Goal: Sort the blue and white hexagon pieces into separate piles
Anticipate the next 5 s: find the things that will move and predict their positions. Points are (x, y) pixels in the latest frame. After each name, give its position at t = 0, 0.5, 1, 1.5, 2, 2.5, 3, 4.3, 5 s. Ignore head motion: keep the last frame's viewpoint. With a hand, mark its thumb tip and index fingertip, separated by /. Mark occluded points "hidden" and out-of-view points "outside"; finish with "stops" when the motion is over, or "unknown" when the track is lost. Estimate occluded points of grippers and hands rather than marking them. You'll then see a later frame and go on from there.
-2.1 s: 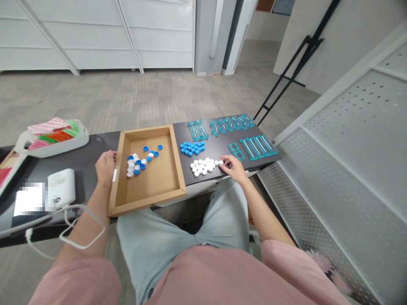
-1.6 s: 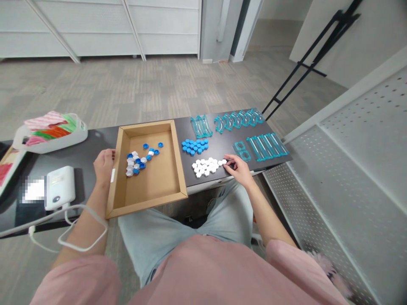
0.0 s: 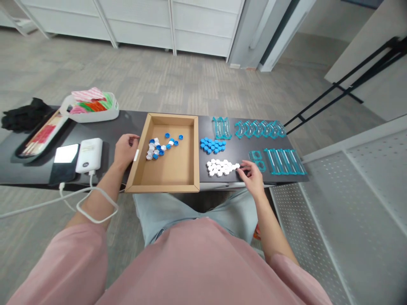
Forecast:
blue hexagon piece: (176, 143) (176, 143) (188, 133) (227, 149) (228, 148) (228, 146) (228, 146) hidden hidden
blue hexagon piece: (163, 147) (163, 147) (163, 147) (163, 147) (163, 147) (163, 147) (163, 147) (231, 144) (229, 146)
right hand: (237, 168)/(240, 162) (182, 149)/(180, 145) (187, 135)/(182, 134) (227, 148)/(232, 148) (228, 150)/(233, 146) (230, 149)/(233, 145) (188, 146)/(185, 142) (231, 147)/(233, 143) (230, 145)/(232, 143)

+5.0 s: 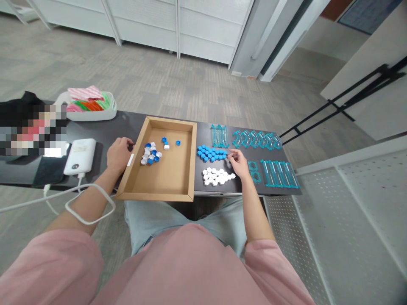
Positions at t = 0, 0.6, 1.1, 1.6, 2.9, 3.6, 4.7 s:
blue hexagon piece: (178, 143) (179, 144) (190, 136) (232, 157) (219, 152) (226, 153) (226, 153)
white hexagon piece: (159, 154) (159, 154) (159, 154) (159, 154) (159, 154) (161, 151) (233, 182)
right hand: (227, 155)/(229, 152) (182, 149)/(180, 145) (187, 139)/(182, 135) (229, 156)/(234, 157) (214, 150)/(220, 151) (162, 153)/(153, 148) (231, 185)/(237, 182)

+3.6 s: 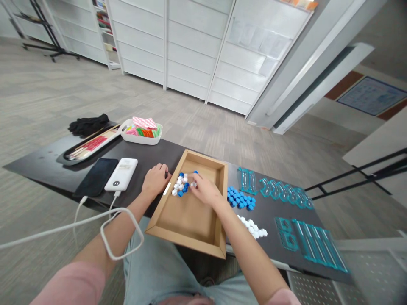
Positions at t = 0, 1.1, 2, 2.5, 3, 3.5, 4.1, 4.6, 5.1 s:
white hexagon piece: (192, 185) (265, 241) (264, 239) (262, 237) (263, 237) (264, 238) hidden hidden (264, 238)
left hand: (167, 173)/(171, 175) (164, 172)/(161, 171) (162, 172)/(161, 170) (163, 172)/(162, 171) (163, 172)/(162, 171) (164, 172)/(164, 172) (168, 172)/(168, 171) (168, 173)/(168, 172) (165, 172)/(164, 172)
right hand: (192, 187)/(184, 180) (262, 245)/(268, 242) (261, 239)/(265, 239) (259, 239)/(261, 237) (260, 239)/(263, 236) (263, 241)/(268, 236) (207, 197)/(202, 191) (202, 187)/(201, 183) unknown

